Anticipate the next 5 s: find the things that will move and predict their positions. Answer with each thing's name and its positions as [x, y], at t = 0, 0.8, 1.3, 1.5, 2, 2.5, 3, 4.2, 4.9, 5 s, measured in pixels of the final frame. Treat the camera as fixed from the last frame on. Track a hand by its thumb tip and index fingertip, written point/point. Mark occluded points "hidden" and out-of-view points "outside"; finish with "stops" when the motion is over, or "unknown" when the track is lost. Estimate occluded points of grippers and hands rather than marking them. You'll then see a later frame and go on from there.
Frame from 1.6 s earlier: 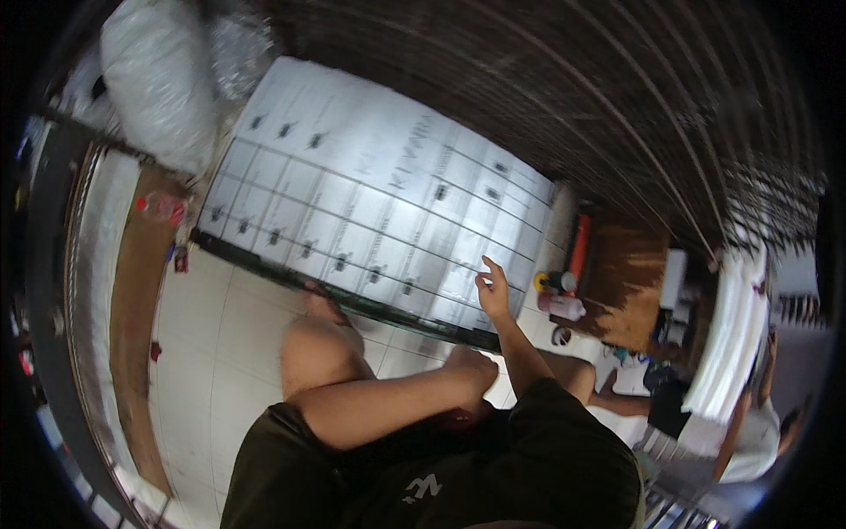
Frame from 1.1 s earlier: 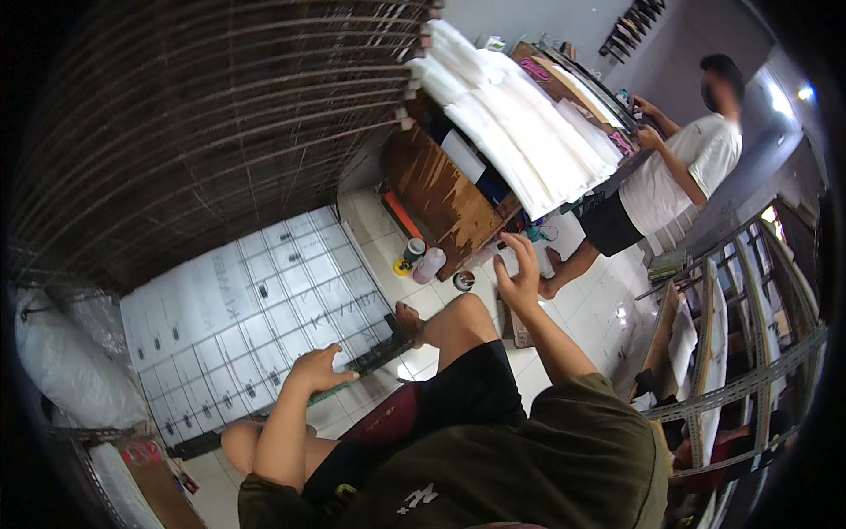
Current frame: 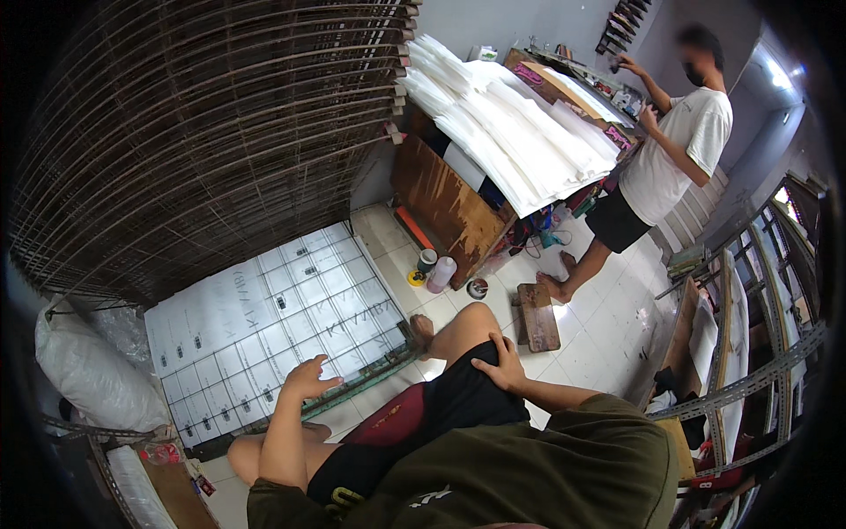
white sheet printed with black lettering: hidden [582, 91] [582, 91] [561, 84] [551, 82] [384, 229] [299, 361] [247, 313] [243, 304] [243, 305]
left hand: [343, 383]/[324, 358] [346, 382]/[328, 358] [343, 382]/[324, 359] [344, 380]/[324, 360] [349, 340]/[326, 307] [366, 266]/[350, 250] [345, 297]/[335, 293] [398, 385]/[399, 384] [393, 374]/[395, 376] [394, 375]/[396, 376]
right hand: [473, 365]/[493, 332] [501, 344]/[490, 316] [596, 128]/[632, 116] [587, 123]/[604, 109] [585, 59]/[581, 51] [427, 107]/[417, 102] [314, 276]/[333, 281] [300, 290]/[291, 272] [293, 288]/[286, 272] [293, 288]/[285, 272]

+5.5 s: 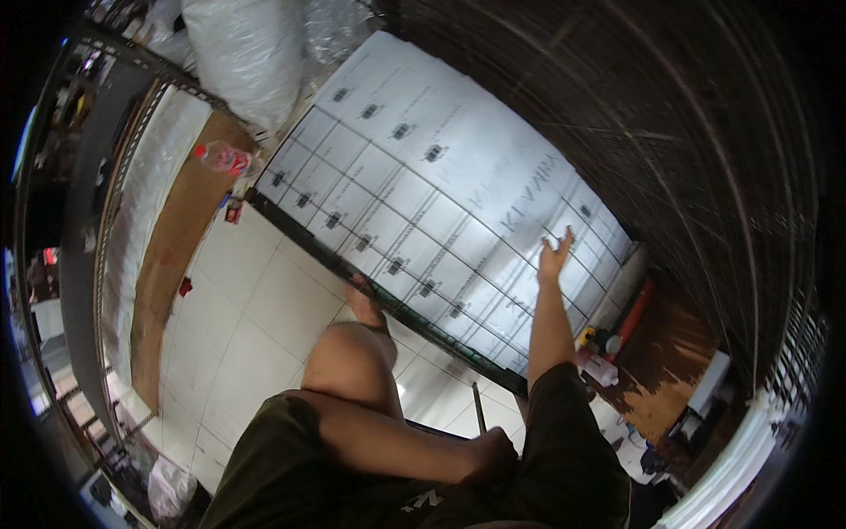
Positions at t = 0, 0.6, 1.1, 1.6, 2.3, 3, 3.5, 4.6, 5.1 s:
white sheet printed with black lettering: hidden hidden hidden [737, 492] hidden [543, 513] [446, 498] [526, 202] [530, 211]
left hand: [494, 476]/[490, 469] [478, 456]/[488, 422] [469, 410]/[478, 378] [478, 415]/[487, 387] outside [587, 397]/[568, 394] outside [568, 456]/[577, 442] [562, 468]/[568, 452]
right hand: [540, 242]/[568, 226] [636, 471]/[652, 469] outside unknown

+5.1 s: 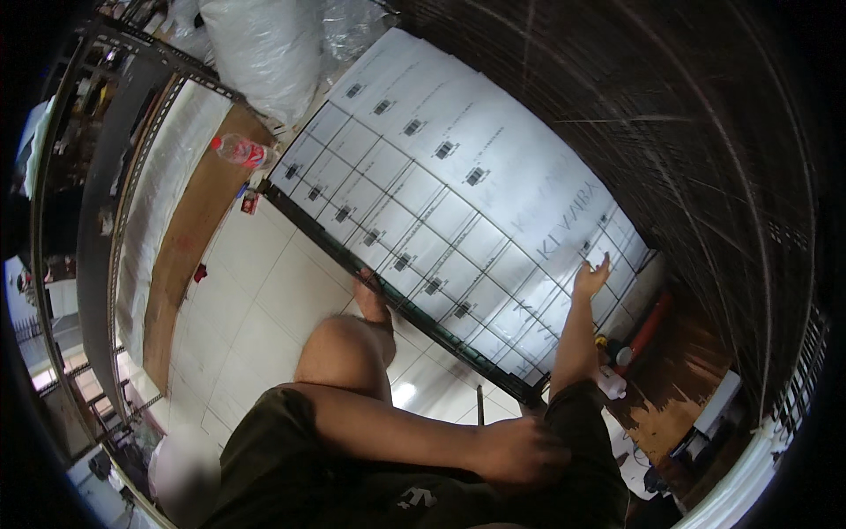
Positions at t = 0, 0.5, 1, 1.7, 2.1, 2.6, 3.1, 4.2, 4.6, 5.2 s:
white sheet printed with black lettering: hidden hidden hidden hidden outside [524, 457] [538, 310] [561, 222] stops
left hand: [544, 484]/[552, 467] [523, 495]/[523, 476] [522, 449]/[501, 440] unknown
right hand: [586, 265]/[607, 252] [596, 416]/[608, 408] unknown

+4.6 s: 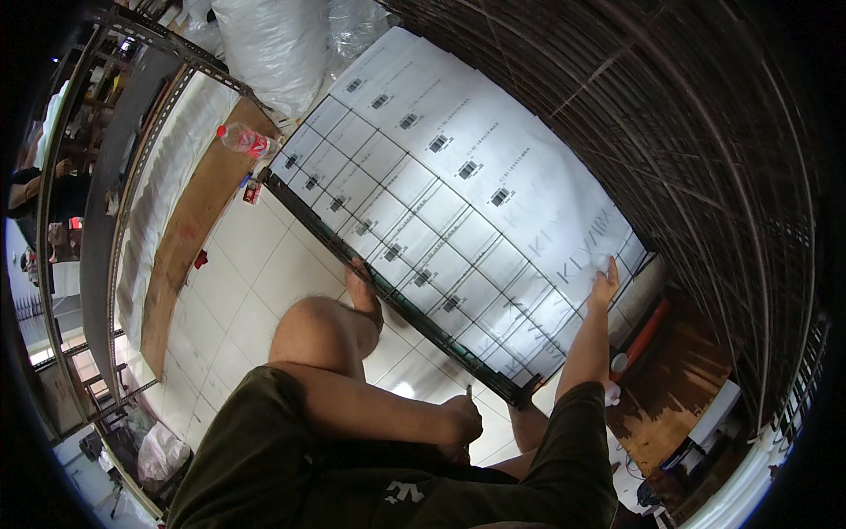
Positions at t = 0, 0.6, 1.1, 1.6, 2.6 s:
left hand: [455, 459]/[452, 437] [449, 464]/[450, 434] [444, 418]/[445, 391] [358, 323]/[353, 303] [443, 499]/[444, 474]
right hand: [598, 274]/[611, 255] [552, 307]/[576, 295] [513, 452]/[528, 439] [468, 515]/[498, 510] [474, 517]/[502, 513]

